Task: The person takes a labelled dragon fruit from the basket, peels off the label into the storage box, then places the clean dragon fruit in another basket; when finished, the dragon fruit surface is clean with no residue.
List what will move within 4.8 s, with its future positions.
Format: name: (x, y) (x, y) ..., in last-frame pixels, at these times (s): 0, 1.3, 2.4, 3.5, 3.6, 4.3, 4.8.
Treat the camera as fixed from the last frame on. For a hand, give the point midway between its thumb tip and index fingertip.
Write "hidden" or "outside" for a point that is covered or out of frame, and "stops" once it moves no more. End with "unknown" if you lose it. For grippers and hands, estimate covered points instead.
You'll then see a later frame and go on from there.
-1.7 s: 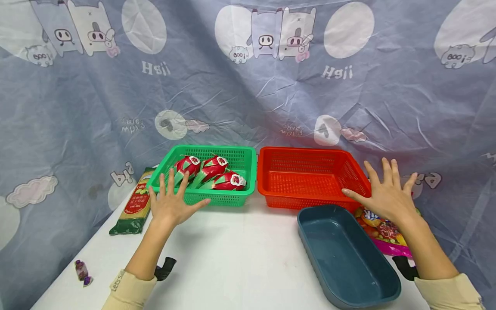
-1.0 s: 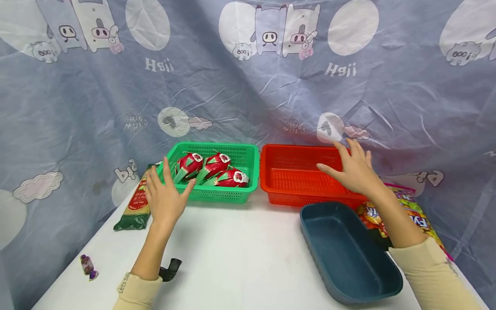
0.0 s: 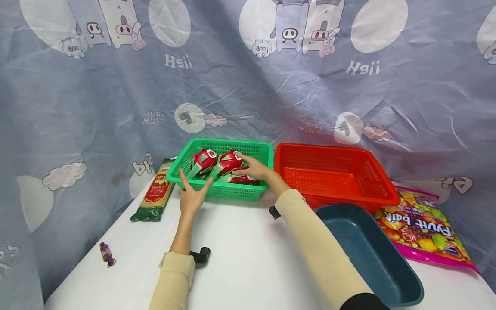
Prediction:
red dragon fruit with green leaves: (241, 179) (237, 167) (280, 255) (267, 243) (268, 242) (269, 239) (267, 235)
white and red fruit label sticker: hidden hidden (300, 264) (283, 243) (284, 242) (284, 237) (281, 232)
left hand: (200, 174) (201, 175) (202, 177) (203, 179) (202, 179) (256, 218) (269, 234)
right hand: (240, 163) (242, 164) (282, 251) (279, 242) (280, 242) (286, 240) (287, 237)

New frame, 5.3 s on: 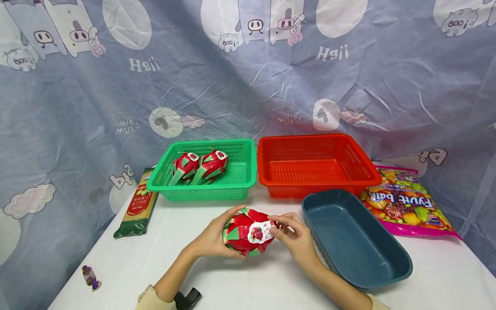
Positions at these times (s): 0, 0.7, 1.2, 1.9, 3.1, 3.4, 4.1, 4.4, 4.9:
red dragon fruit with green leaves: (248, 232) (245, 237) (247, 238) (246, 234) (232, 217) (234, 219) stops
white and red fruit label sticker: (261, 232) (259, 241) (261, 244) (260, 238) (320, 206) (335, 202) (334, 223) stops
left hand: (249, 232) (248, 237) (249, 238) (247, 235) (233, 218) (235, 220) stops
right hand: (276, 225) (275, 231) (276, 232) (274, 225) (331, 202) (345, 197) (338, 220) (335, 223) (336, 224)

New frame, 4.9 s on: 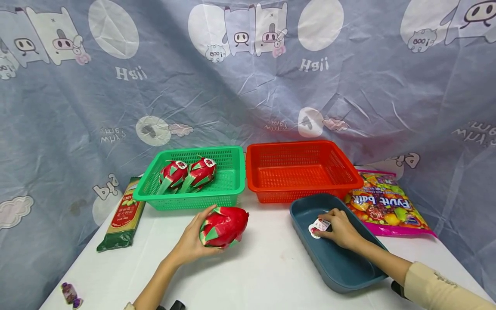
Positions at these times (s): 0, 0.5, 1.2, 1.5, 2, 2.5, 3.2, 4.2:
red dragon fruit with green leaves: (224, 226) (224, 227) (224, 227) (224, 227) (229, 220) (270, 159) (292, 162) (297, 173)
left hand: (225, 228) (224, 228) (224, 228) (224, 228) (229, 221) (273, 161) (296, 155) (304, 170)
right hand: (322, 226) (322, 225) (322, 228) (322, 222) (356, 170) (357, 177) stops

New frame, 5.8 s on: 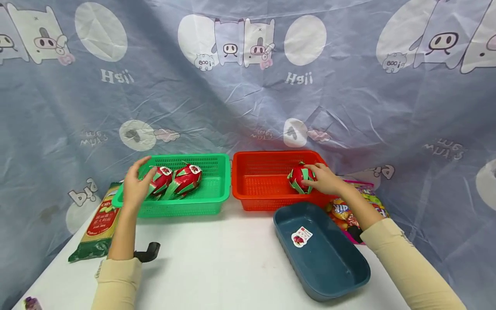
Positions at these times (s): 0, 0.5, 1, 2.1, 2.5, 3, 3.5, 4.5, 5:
red dragon fruit with green leaves: (187, 178) (187, 178) (187, 178) (183, 178) (182, 179) (183, 159) (196, 149) (237, 265) (238, 263)
white and red fruit label sticker: (195, 169) (195, 169) hidden hidden hidden (189, 148) (203, 137) (251, 250) (250, 248)
left hand: (160, 162) (126, 188) (127, 193) stops
right hand: (307, 174) (224, 159) (195, 156) (188, 170) (189, 170) (188, 153) (201, 146) (243, 258) (246, 258)

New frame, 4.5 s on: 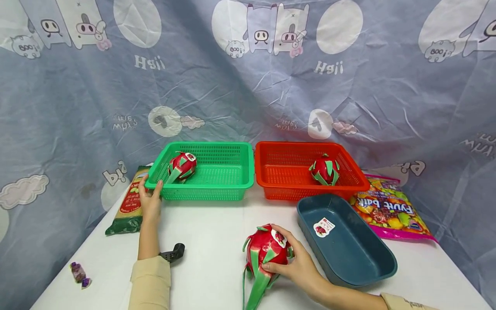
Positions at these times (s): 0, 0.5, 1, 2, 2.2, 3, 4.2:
red dragon fruit with green leaves: (267, 251) (267, 248) (266, 253) (257, 247) (255, 245) (253, 240) (255, 223)
white and red fruit label sticker: (279, 238) (277, 236) (279, 241) (275, 242) (271, 240) (266, 235) (269, 224)
right hand: (272, 244) (274, 244) (278, 253) (275, 247) (271, 246) (275, 238) (283, 224)

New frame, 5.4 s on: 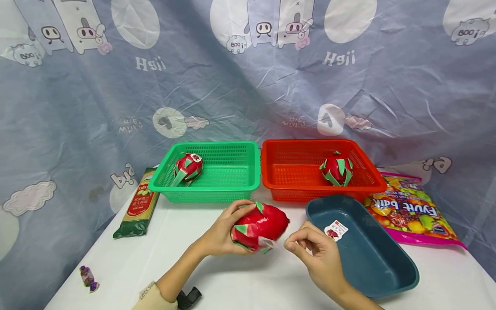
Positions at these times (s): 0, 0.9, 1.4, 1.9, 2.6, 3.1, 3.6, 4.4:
red dragon fruit with green leaves: (259, 226) (246, 218) (246, 217) (246, 217) (245, 217) (245, 216) (244, 215) (241, 213)
white and red fruit label sticker: (271, 244) (340, 225) (345, 228) (339, 243) stops
left hand: (258, 228) (249, 220) (248, 220) (248, 219) (248, 219) (247, 218) (246, 216) (244, 214)
right hand: (295, 242) (349, 217) (353, 220) (344, 239) (346, 243) (346, 245) (345, 244) (371, 183)

